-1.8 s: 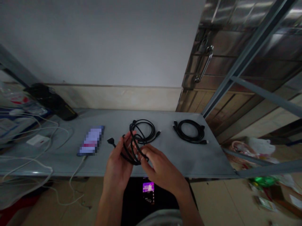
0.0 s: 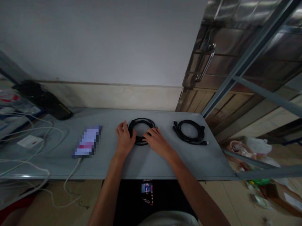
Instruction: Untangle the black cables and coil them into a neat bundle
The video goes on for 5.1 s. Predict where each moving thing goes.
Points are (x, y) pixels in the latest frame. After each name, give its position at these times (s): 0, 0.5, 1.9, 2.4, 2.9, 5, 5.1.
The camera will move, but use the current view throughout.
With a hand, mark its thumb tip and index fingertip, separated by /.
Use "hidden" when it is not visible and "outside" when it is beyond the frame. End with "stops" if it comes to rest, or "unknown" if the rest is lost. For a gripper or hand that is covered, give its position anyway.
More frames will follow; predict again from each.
black HDMI cable: (191, 132) (191, 132) (200, 125) (203, 124) (213, 119) (171, 142) (170, 142)
left hand: (135, 130)/(130, 120) (146, 140)/(146, 139) (147, 137)/(146, 136) (149, 140)/(147, 134) (157, 151)/(155, 138) unknown
right hand: (143, 140)/(144, 138) (148, 140)/(147, 136) (200, 126)/(199, 131) unknown

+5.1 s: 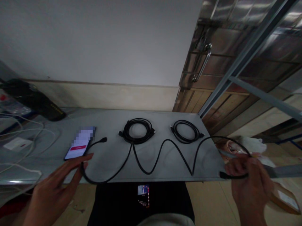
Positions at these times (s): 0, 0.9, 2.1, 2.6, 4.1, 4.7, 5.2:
black HDMI cable: (166, 143) (135, 153) (136, 130) stops
black HDMI cable: (186, 131) (186, 131) (186, 131) (186, 131) hidden (154, 143) (149, 143)
right hand: (246, 157)/(237, 161) (132, 168)/(129, 159) (131, 145)/(138, 138) (132, 143)/(137, 139) unknown

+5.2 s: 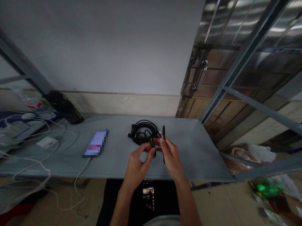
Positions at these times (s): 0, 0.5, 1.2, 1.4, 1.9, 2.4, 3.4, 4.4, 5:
black HDMI cable: (156, 141) (150, 145) (155, 142) (155, 142) (157, 146) (147, 144) (144, 133) (147, 133) (147, 133)
left hand: (155, 149)/(155, 147) (108, 142)/(112, 140) (84, 149)/(91, 143) (86, 148)/(92, 143) (139, 141)/(135, 134) (142, 140)/(146, 134) (135, 130)/(135, 125) (144, 133)/(145, 136) (140, 131)/(139, 126)
right hand: (160, 138)/(154, 137) (192, 134)/(184, 137) (232, 146)/(219, 147) (231, 146)/(217, 146) (185, 139)/(174, 140) (144, 149)/(141, 146) (153, 134)/(147, 135) (144, 146)/(145, 140) (147, 137)/(152, 129)

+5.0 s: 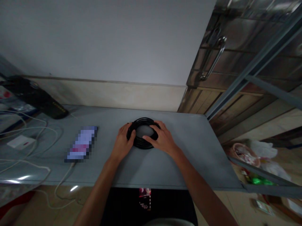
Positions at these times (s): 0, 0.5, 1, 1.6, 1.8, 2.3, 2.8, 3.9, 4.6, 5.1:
left hand: (135, 130)/(134, 123) (135, 129)/(136, 124) (121, 126)/(125, 123) (121, 126)/(127, 128) stops
right hand: (144, 137)/(149, 126) (157, 122)/(158, 125) (175, 116)/(168, 123) (179, 114)/(174, 125) (179, 114)/(173, 125) (179, 114)/(173, 126) (178, 114)/(172, 126) (177, 115)/(172, 126) (177, 115)/(171, 126) (175, 116)/(170, 126)

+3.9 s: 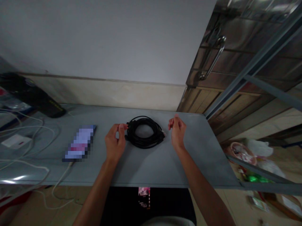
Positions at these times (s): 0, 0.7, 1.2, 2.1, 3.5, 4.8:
black cable bundle: (145, 132) (145, 132) (145, 132) (157, 132) (184, 131) (184, 131)
black HDMI cable: (145, 134) (145, 134) (145, 134) (158, 132) (209, 108) (141, 127)
left hand: (122, 125)/(127, 128) (122, 125)/(127, 128) (122, 125)/(127, 128) (122, 126)/(127, 128) (126, 128)/(130, 129) (130, 131)/(135, 131)
right hand: (177, 114)/(172, 125) (176, 114)/(171, 126) (175, 115)/(169, 126) (154, 148)/(162, 141) (226, 102)/(210, 113) (134, 142)/(135, 140)

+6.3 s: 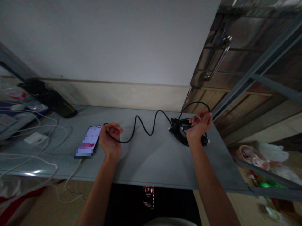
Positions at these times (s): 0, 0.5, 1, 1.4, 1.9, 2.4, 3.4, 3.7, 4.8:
black HDMI cable: (153, 127) (154, 128) (138, 130) (139, 130) (138, 133) (142, 136) (141, 132) stops
left hand: (104, 124)/(114, 127) (101, 124)/(114, 129) (118, 120)/(131, 121) (125, 123)/(135, 122) (127, 124)/(134, 127) (139, 129)/(139, 132) (131, 127)/(130, 124) stops
right hand: (212, 111)/(203, 114) (213, 111)/(203, 111) (144, 137)/(139, 135) (136, 148)/(135, 147) (134, 152)/(136, 150) (140, 144)/(148, 152) (153, 127)/(152, 129) (160, 123)/(159, 126) (162, 127)/(172, 120)

